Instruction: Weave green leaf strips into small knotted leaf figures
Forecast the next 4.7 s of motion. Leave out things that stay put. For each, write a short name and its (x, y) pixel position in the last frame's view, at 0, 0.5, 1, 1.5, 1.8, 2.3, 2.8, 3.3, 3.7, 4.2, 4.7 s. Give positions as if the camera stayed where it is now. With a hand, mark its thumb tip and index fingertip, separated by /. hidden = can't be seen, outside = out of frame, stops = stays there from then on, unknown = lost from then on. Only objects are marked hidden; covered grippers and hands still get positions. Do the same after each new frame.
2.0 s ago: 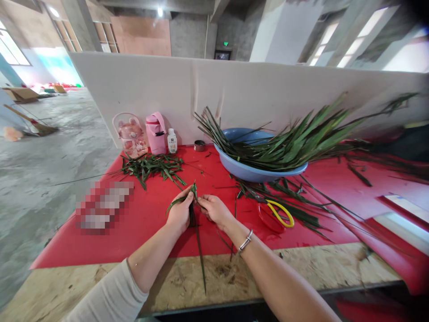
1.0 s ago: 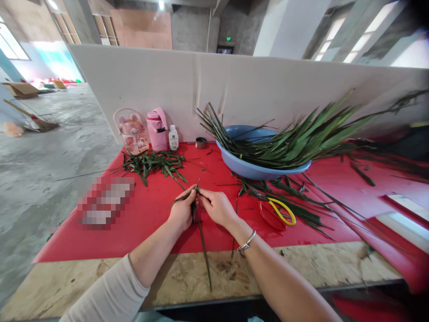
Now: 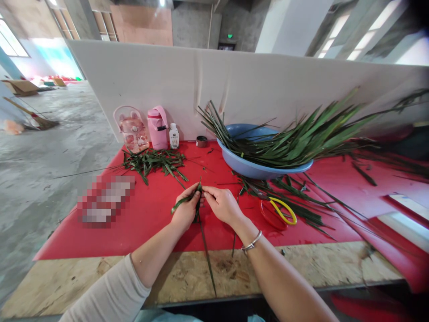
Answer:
knotted green leaf figure: (199, 194) (199, 193) (199, 194) (197, 194) (199, 195) (198, 192) (196, 194) (214, 188) (207, 200) (206, 194) (202, 197)
left hand: (202, 191)/(200, 184) (203, 191)/(199, 184) (203, 189)/(200, 187) (200, 188)/(199, 184) (200, 188)/(200, 186) (200, 191)/(200, 184) (196, 188)/(195, 183) (154, 213)/(157, 208) (83, 275)/(77, 262) (206, 192)/(203, 187) (200, 192)/(201, 191)
right hand: (206, 193)/(199, 189) (206, 190)/(200, 188) (202, 190)/(200, 192) (204, 188)/(198, 188) (205, 189)/(200, 188) (202, 190)/(200, 193) (201, 191)/(195, 189) (217, 182)/(211, 181) (208, 196)/(203, 193) (209, 192)/(208, 188) (204, 194)/(203, 194)

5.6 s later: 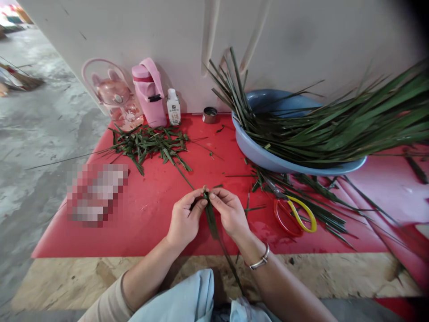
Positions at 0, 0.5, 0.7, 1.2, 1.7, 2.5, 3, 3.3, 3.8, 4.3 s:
knotted green leaf figure: (208, 202) (205, 201) (205, 200) (201, 199) (204, 196) (217, 188) (202, 201) (195, 203) (197, 201) (198, 204)
left hand: (205, 199)/(207, 191) (203, 200)/(204, 197) (203, 200)/(203, 189) (200, 196)/(199, 193) (204, 196)/(205, 184) (184, 233)/(188, 213) (202, 193)/(207, 189) (196, 193)/(196, 184) (196, 196)/(199, 187) (200, 198)/(202, 194)
right hand: (209, 194)/(208, 198) (208, 193)/(207, 196) (208, 194)/(205, 196) (203, 199)/(200, 196) (207, 194)/(201, 192) (221, 184)/(217, 184) (204, 199)/(200, 195) (199, 201)/(198, 202) (202, 200)/(197, 199) (202, 201)/(197, 201)

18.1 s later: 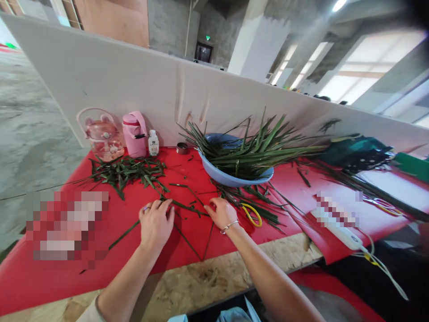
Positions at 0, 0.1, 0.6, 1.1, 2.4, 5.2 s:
long green leaf strip: (188, 207) (189, 209) (194, 213) (197, 223) (205, 191) (199, 233)
red and yellow scissors: (248, 214) (248, 214) (248, 214) (244, 211) (246, 227) (228, 218)
left hand: (172, 208)/(172, 201) (176, 208)/(178, 201) (188, 212)/(188, 211) (183, 219)/(185, 209) (184, 199)/(183, 193) (205, 230)/(204, 227)
right hand: (208, 205)/(210, 202) (205, 206)/(205, 206) (214, 220)/(208, 219) (246, 218)/(242, 208) (246, 229)/(244, 215) (218, 218)/(219, 214)

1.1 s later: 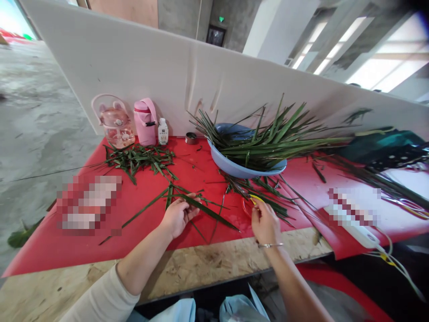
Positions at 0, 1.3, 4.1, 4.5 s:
long green leaf strip: (204, 209) (214, 179) (207, 218) (202, 222)
red and yellow scissors: (252, 202) (254, 216) (235, 207) (238, 192)
left hand: (191, 205)/(193, 196) (193, 185)/(192, 179) (212, 215)/(212, 213) (207, 220)/(202, 221)
right hand: (254, 208)/(250, 198) (254, 217)/(253, 204) (226, 205)/(227, 202) (222, 191)/(230, 181)

